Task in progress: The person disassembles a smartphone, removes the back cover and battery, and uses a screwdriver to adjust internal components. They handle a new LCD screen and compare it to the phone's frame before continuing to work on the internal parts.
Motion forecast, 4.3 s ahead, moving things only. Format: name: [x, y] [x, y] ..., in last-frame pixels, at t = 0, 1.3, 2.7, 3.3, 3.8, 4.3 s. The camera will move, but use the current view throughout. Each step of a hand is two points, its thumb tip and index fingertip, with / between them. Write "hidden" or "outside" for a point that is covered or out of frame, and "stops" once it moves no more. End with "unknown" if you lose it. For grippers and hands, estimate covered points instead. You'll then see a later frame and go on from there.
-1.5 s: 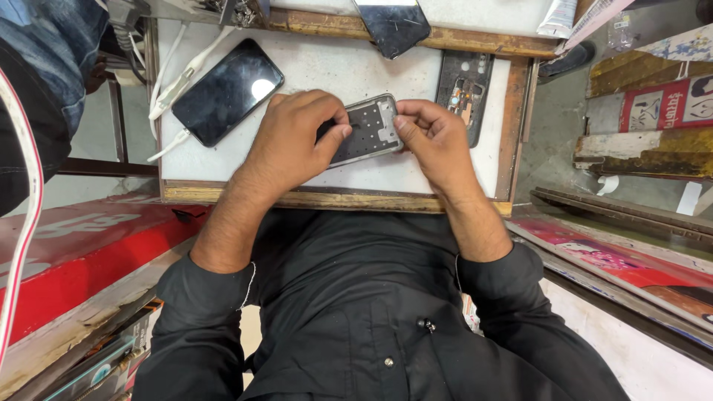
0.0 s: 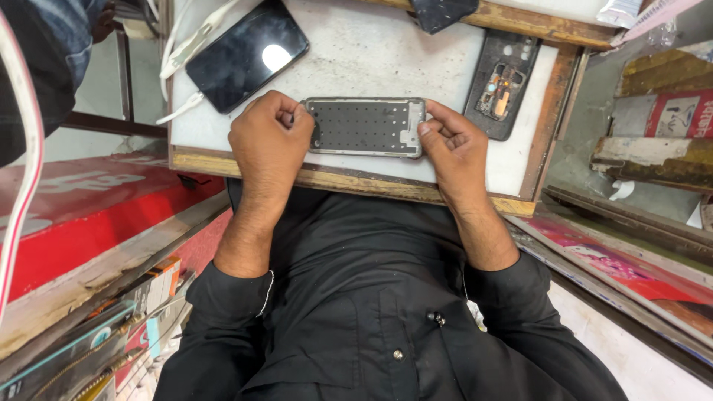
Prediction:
grey smartphone frame: [364, 127] [365, 117] [364, 113] [366, 109] [374, 110] [380, 104]
crumpled pinkish cloth: hidden hidden [406, 124] [444, 133] [404, 204] outside
left hand: [301, 109]/[295, 114] [318, 155]/[288, 84] [335, 150]/[313, 68] [337, 149]/[314, 67] [417, 216]/[427, 167] [359, 166]/[367, 123]

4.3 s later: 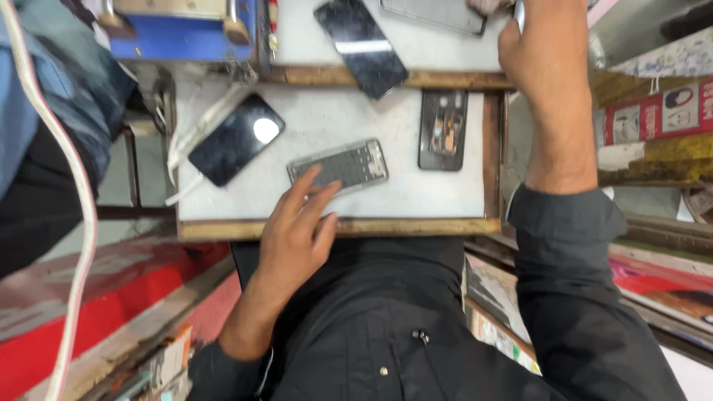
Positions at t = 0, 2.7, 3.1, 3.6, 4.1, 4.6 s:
bubble wrap sleeve: hidden [389, 16] [355, 199] [342, 196] [338, 203] [312, 63]
new LCD screen with printed film: hidden [394, 14] [361, 198] [347, 195] [347, 203] [431, 167]
left hand: [334, 218]/[333, 183] [273, 186]/[266, 180] [306, 202]/[313, 183] [313, 214]/[313, 207] [293, 213]/[298, 203] [293, 94]/[277, 57]
right hand: [510, 23]/outside [409, 45]/outside [392, 217]/[390, 158] [402, 167]/[392, 164] [405, 180]/[403, 177] [484, 154]/[479, 160]

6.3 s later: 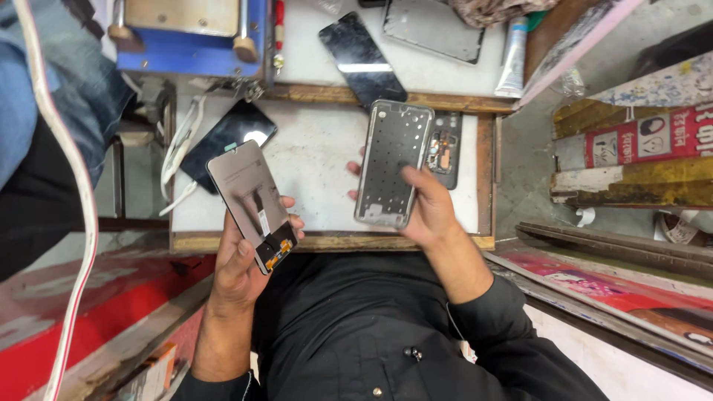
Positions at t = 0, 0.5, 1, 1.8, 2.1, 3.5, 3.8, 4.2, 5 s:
grey smartphone frame: [393, 165] [425, 260] [401, 147] [404, 153] [402, 156] [389, 168] [387, 165] [378, 170] [394, 172]
new LCD screen with printed film: [253, 205] [254, 187] [304, 196] [327, 204] [335, 202] [355, 171] [363, 179] [375, 170] [396, 173]
left hand: [244, 244]/[257, 183] [247, 217]/[256, 168] [324, 240]/[289, 198] [343, 244]/[309, 201] [348, 241]/[316, 198] [360, 213]/[333, 161] [367, 222]/[339, 164] [380, 219]/[350, 160] [365, 234]/[352, 181]
right hand: [411, 169]/[380, 143] [484, 233]/[368, 251] [436, 154]/[394, 114] [433, 172]/[399, 127] [427, 176]/[394, 129] [397, 191]/[394, 133] [400, 184]/[386, 137] [392, 189]/[376, 142] [434, 171]/[381, 141]

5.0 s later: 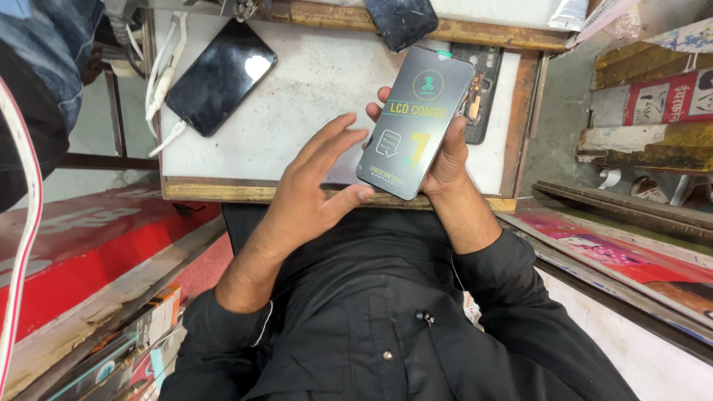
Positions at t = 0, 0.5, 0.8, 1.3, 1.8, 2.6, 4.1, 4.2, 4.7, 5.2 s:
grey smartphone frame: [416, 123] [414, 124] [412, 120] [388, 158] [386, 160] [364, 133] [393, 104] [393, 104] [412, 115] [393, 131]
new LCD screen with printed film: [416, 123] [415, 124] [412, 120] [387, 160] [385, 164] [364, 138] [395, 106] [395, 106] hidden hidden
left hand: [376, 193]/[364, 131] [380, 194]/[377, 156] [395, 201]/[382, 160] [380, 139]/[378, 126] [376, 154]/[371, 135] [361, 129]/[362, 108] [358, 149]/[360, 142] [359, 150]/[359, 145] [363, 168]/[359, 142] [377, 168]/[343, 125]
right hand: [463, 123]/[401, 82] [463, 125]/[399, 83] [449, 132]/[399, 81] [417, 175]/[373, 120] [407, 151]/[407, 133] [394, 128]/[385, 113] [441, 96]/[433, 77] [441, 97]/[433, 80] [469, 91]/[408, 59] [456, 93]/[374, 69]

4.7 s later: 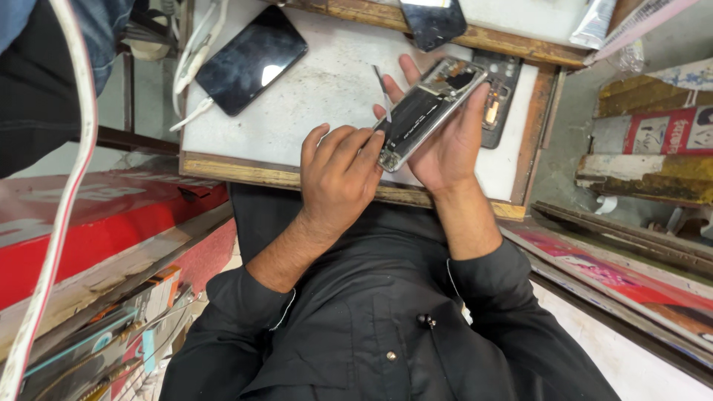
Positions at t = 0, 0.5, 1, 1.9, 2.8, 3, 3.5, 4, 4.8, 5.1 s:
grey smartphone frame: [431, 113] [412, 126] [401, 131] [395, 133] [392, 133] [395, 134] [388, 132] [389, 133] [397, 127] [413, 118]
left hand: [380, 159]/[379, 132] [393, 161]/[366, 114] [385, 151]/[365, 85] [384, 121]/[383, 93] [382, 118]/[381, 103] [383, 121]/[383, 101] [400, 124]/[378, 81] [401, 127]/[379, 80] [409, 116]/[386, 67] [384, 137]/[372, 106]
right hand: [489, 92]/[432, 58] [475, 94]/[398, 66] [394, 141]/[375, 96] [385, 151]/[373, 106] [383, 152]/[372, 107] [388, 152]/[373, 106] [376, 150]/[374, 91] [379, 151]/[383, 84] [390, 147]/[381, 100] [430, 101]/[389, 78]

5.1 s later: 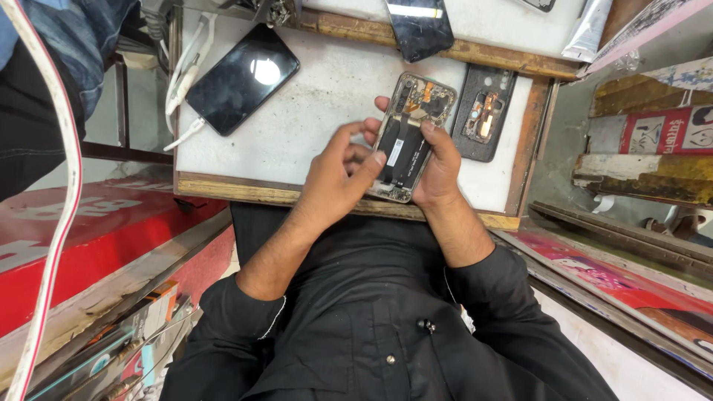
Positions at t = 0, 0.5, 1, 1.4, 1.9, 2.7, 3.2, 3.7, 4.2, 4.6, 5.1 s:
grey smartphone frame: [409, 137] [394, 156] [401, 138] [389, 132] [390, 114] [341, 89] [347, 101] [346, 103] [348, 102] [352, 102] [353, 100]
new LCD screen with printed film: hidden hidden hidden hidden hidden [341, 89] [347, 101] [346, 103] [348, 102] [352, 102] [353, 100]
left hand: [379, 157]/[368, 124] [377, 162]/[372, 152] [377, 185]/[370, 140] [362, 179]/[355, 132] [392, 162]/[378, 106] [295, 80]/[368, 80] [301, 82]/[377, 101] [300, 84]/[375, 102] [306, 85]/[377, 102] stops
right hand: [424, 122]/[384, 98] [399, 138]/[407, 99] [415, 121]/[436, 84] [409, 125]/[412, 98] [409, 120]/[405, 98] [421, 124]/[405, 93] [389, 161]/[386, 109] [384, 162]/[383, 109] [381, 151]/[383, 107] [382, 150]/[386, 105] [373, 159]/[386, 106]

